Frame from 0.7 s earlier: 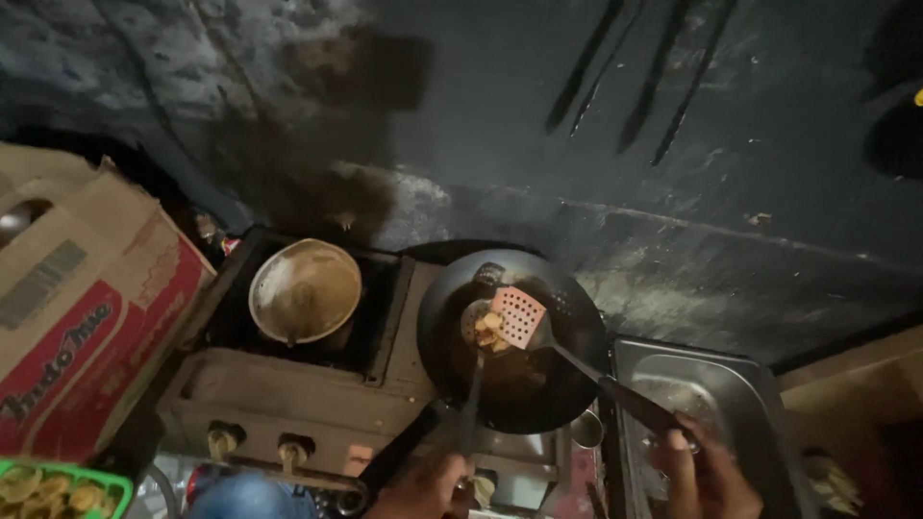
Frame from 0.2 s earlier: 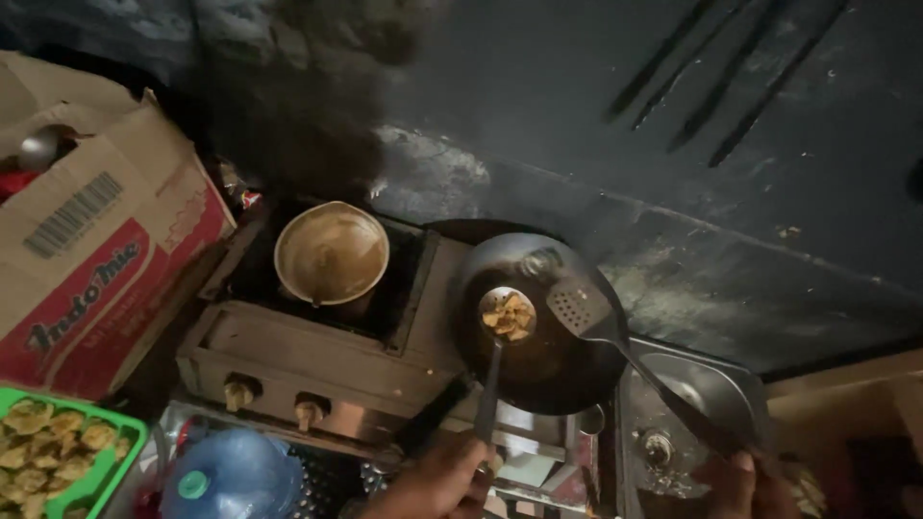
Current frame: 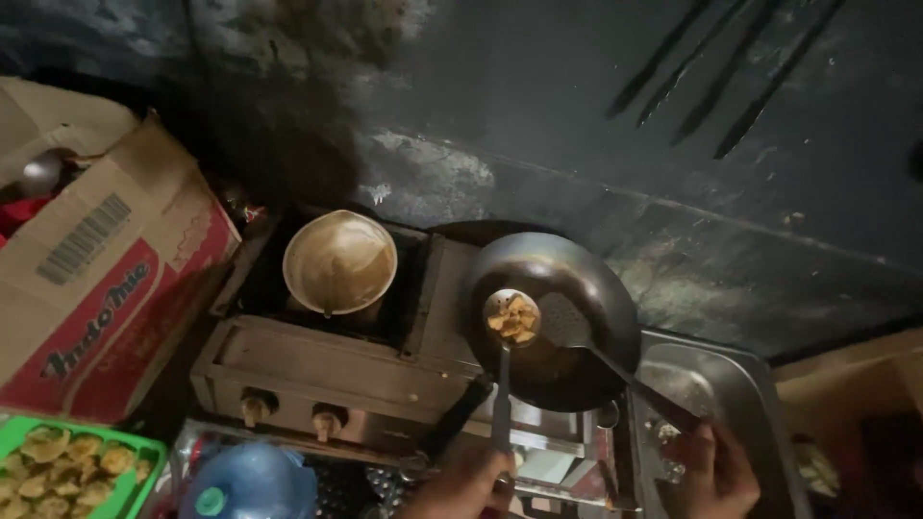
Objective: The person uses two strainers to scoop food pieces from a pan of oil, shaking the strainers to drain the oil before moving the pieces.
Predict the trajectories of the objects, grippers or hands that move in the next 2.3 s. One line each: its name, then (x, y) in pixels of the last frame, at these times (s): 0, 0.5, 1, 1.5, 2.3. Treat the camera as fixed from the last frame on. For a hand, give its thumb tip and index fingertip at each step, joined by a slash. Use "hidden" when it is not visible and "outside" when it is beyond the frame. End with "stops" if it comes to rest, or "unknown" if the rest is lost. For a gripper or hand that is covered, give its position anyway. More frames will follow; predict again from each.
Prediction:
round metal strainer with dark handle: (505, 372) (512, 371) (528, 364) (525, 350) (570, 404)
perforated spatula with black handle: (623, 375) (597, 364) stops
scoop of fried food pieces: (512, 317) (531, 312) (548, 310) (540, 292) (580, 346)
left hand: (504, 450)/(511, 461) (502, 464)/(506, 471) (506, 451)/(513, 453) (515, 444)/(518, 432) outside/(569, 509)
right hand: (707, 436)/(702, 426) (692, 467)/(678, 464) (514, 472)/(520, 446) (520, 452)/(526, 451) (570, 480)/(539, 467)

